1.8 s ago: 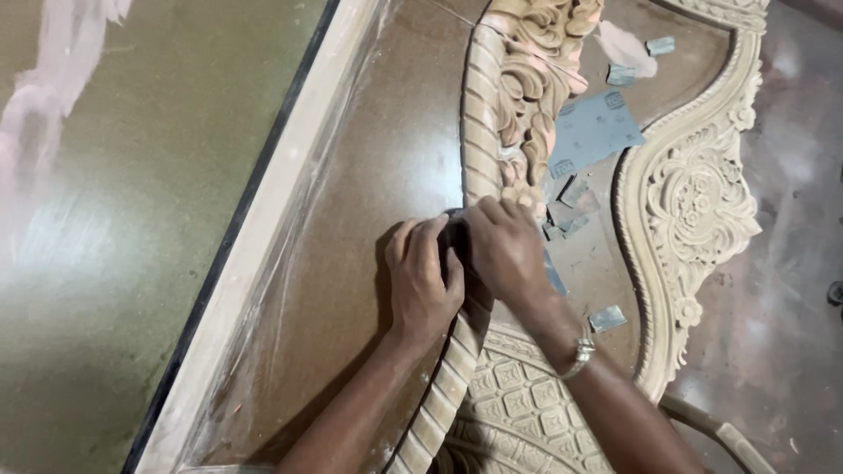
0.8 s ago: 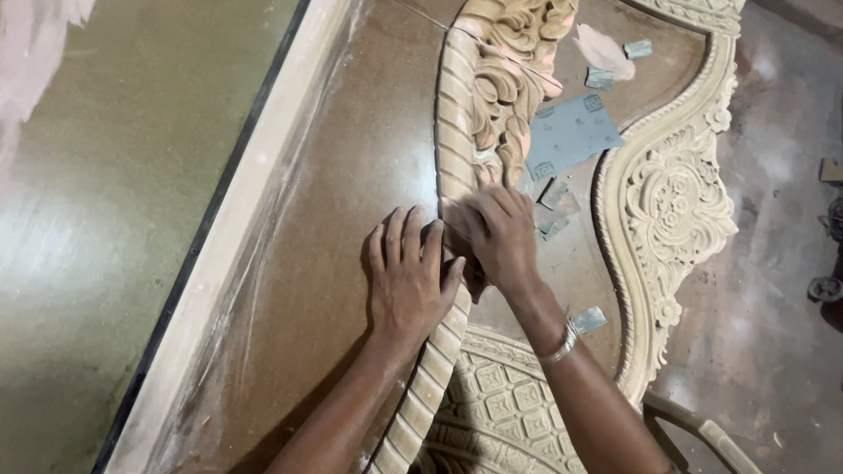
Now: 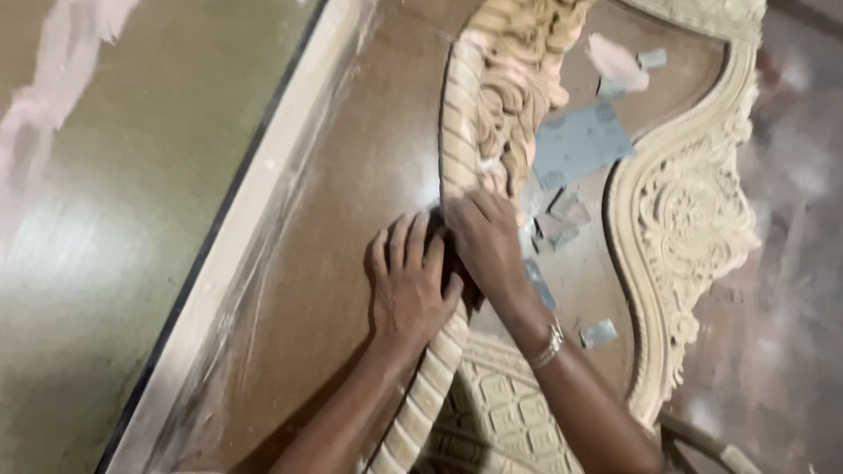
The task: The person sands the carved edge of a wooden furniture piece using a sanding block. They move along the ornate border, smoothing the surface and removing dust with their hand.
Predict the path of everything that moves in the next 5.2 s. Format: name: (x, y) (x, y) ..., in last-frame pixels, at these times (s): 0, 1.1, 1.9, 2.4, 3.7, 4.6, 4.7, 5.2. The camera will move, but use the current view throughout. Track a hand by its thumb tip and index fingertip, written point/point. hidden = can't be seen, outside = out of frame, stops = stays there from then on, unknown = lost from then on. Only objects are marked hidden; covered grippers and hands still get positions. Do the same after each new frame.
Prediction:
small folded sandpaper piece: (449, 208) (497, 251) (462, 263) (457, 286) (476, 222) (458, 197) (461, 192) (503, 195)
left hand: (452, 269)/(436, 234) (459, 247)/(455, 218) (460, 250)/(459, 246) (461, 274)/(463, 266) (469, 223)/(483, 223) (456, 205)/(462, 207) (458, 197)/(461, 186) (468, 202)/(494, 202)
right hand: (451, 212)/(448, 202) (508, 251)/(501, 247) (464, 291)/(471, 267) (463, 307)/(455, 279) (428, 294)/(430, 289) (423, 297)/(424, 291) (422, 294)/(421, 292) (414, 296)/(417, 296)

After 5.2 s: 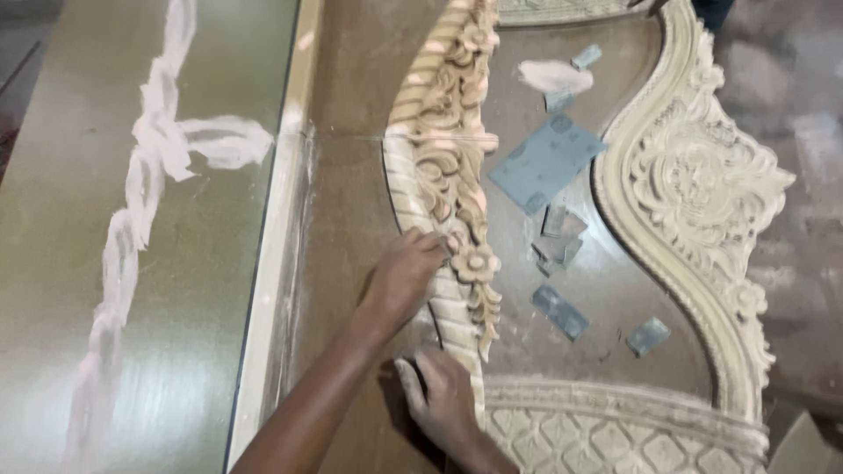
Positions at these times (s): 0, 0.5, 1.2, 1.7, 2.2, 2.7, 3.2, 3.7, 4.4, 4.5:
small folded sandpaper piece: (444, 245) (436, 240) (438, 241) (436, 315) (405, 266) (394, 269) (402, 243) (374, 228) (428, 287) (430, 280)
left hand: (417, 263)/(439, 254) (420, 262)/(434, 258) (432, 255)/(434, 248) (428, 325)/(436, 318) (376, 288)/(371, 271) (366, 285)/(361, 274) (400, 293)/(384, 264) (397, 305)/(382, 279) (418, 304)/(421, 296) (407, 295)/(416, 293)
right hand: (398, 362)/(402, 361) (397, 360)/(398, 358) (393, 358)/(397, 357) (432, 333)/(422, 318) (420, 269)/(417, 259) (381, 257)/(374, 252) (402, 240)/(405, 234) (385, 240)/(390, 243) (447, 275)/(451, 268) (445, 289)/(448, 285)

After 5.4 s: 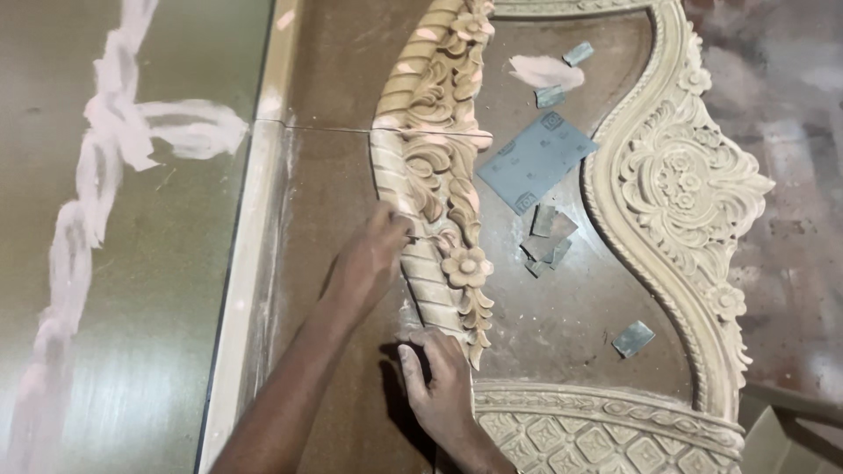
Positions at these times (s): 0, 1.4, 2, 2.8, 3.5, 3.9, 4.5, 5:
small folded sandpaper piece: (415, 236) (421, 209) (421, 212) (374, 233) (393, 215) (388, 224) (377, 216) (391, 196)
left hand: (396, 241)/(404, 228) (391, 215)/(420, 210) (395, 213)/(415, 211) (378, 239)/(377, 234) (359, 227)/(342, 209) (356, 225)/(340, 207) (350, 230)/(336, 208) (391, 233)/(377, 219)
right hand: (407, 349)/(410, 339) (399, 347)/(397, 342) (399, 349)/(396, 344) (411, 338)/(410, 319) (407, 219)/(408, 210) (378, 213)/(376, 210) (388, 222)/(386, 219) (394, 191)/(398, 189)

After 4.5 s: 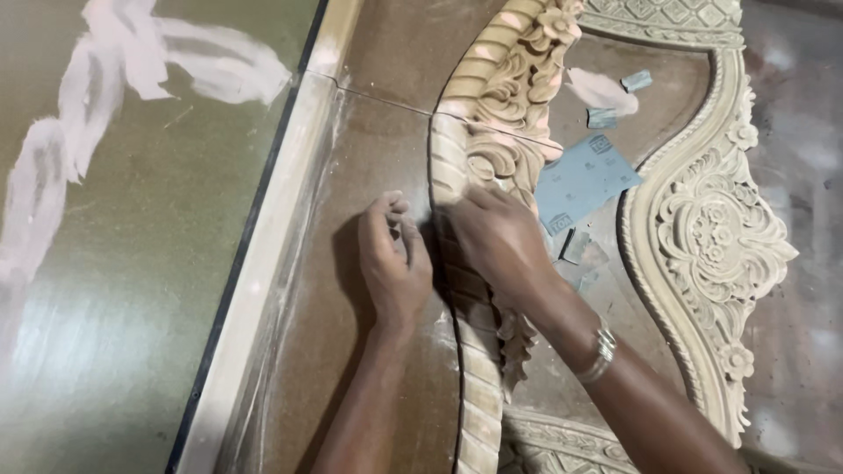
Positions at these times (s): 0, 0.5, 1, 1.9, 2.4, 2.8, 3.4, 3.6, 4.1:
small folded sandpaper piece: (445, 208) (459, 187) (451, 190) (469, 201) (464, 178) (443, 139) (484, 192) (460, 165) (461, 141)
left hand: (409, 217)/(401, 189) (454, 229)/(440, 210) (447, 226)/(436, 205) (453, 230)/(437, 195) (468, 230)/(438, 187) (466, 232)/(435, 191) (465, 230)/(433, 190) (465, 230)/(432, 189) (465, 224)/(434, 182)
right hand: (457, 218)/(455, 213) (464, 182)/(469, 181) (446, 180)/(450, 178) (481, 199)/(483, 197) (466, 167)/(471, 164) (447, 157)/(454, 150) (482, 172)/(486, 170) (481, 176)/(484, 173) (457, 126)/(462, 124)

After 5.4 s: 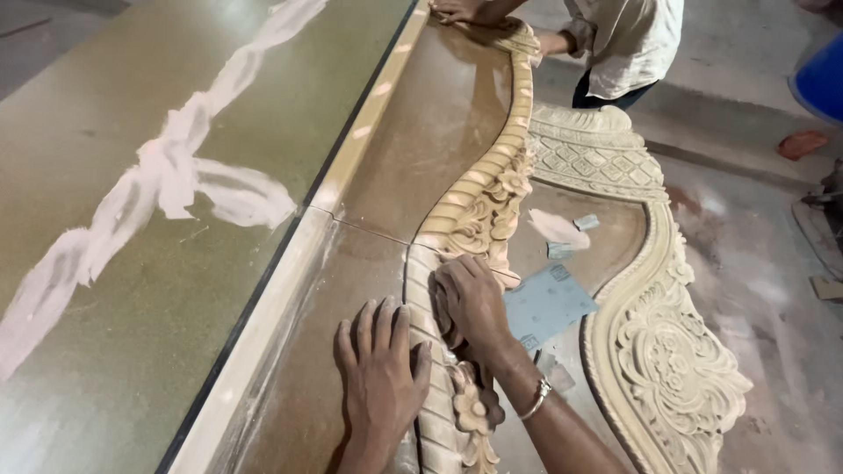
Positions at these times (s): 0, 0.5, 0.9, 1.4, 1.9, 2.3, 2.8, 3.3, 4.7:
small folded sandpaper piece: (439, 279) (438, 251) (444, 256) (417, 290) (374, 314) (408, 325) (445, 337) (469, 334) (471, 336)
left hand: (426, 338)/(401, 301) (436, 344)/(410, 297) (432, 339)/(398, 297) (388, 323)/(386, 302) (372, 317)/(372, 298) (394, 354)/(393, 321) (427, 354)/(433, 311) (419, 313)/(445, 292) (443, 251)/(446, 248)
right hand: (442, 268)/(443, 264) (438, 253)/(439, 250) (451, 261)/(455, 258) (431, 330)/(428, 321) (396, 389)/(389, 322) (403, 329)/(409, 281) (469, 345)/(474, 318) (473, 344)/(472, 321) (481, 347)/(474, 336)

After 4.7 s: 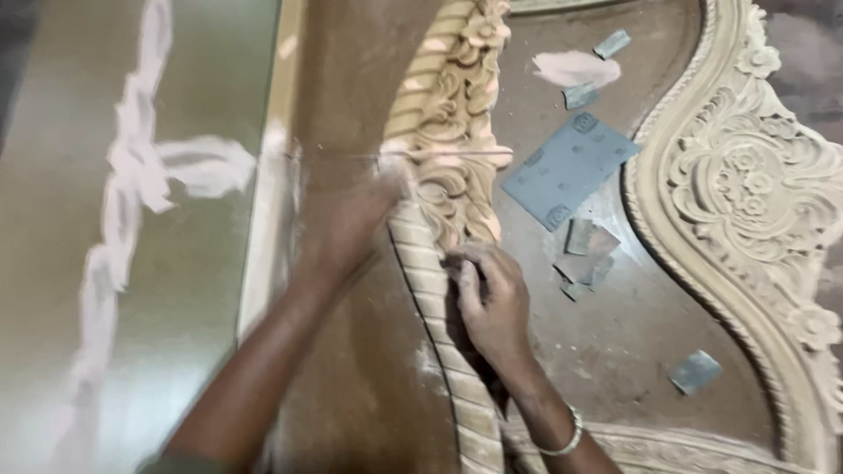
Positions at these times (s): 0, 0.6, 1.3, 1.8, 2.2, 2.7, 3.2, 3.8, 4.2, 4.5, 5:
small folded sandpaper piece: (454, 262) (453, 269) (456, 265) (459, 269) (458, 267) (467, 265) (480, 276) outside outside (361, 304) (281, 363)
left hand: (394, 180)/(412, 172) (412, 200)/(415, 188) (422, 249)/(372, 187) (445, 308)/(389, 245) (453, 327)/(399, 256) outside/(449, 436) outside outside outside outside outside
right hand: (466, 271)/(458, 261) (466, 270)/(458, 258) (472, 271)/(465, 261) (473, 270)/(464, 256) (473, 270)/(464, 256) (482, 262)/(473, 254) (479, 283)/(478, 268) outside outside (363, 379)/(354, 304) (295, 459)/(232, 409)

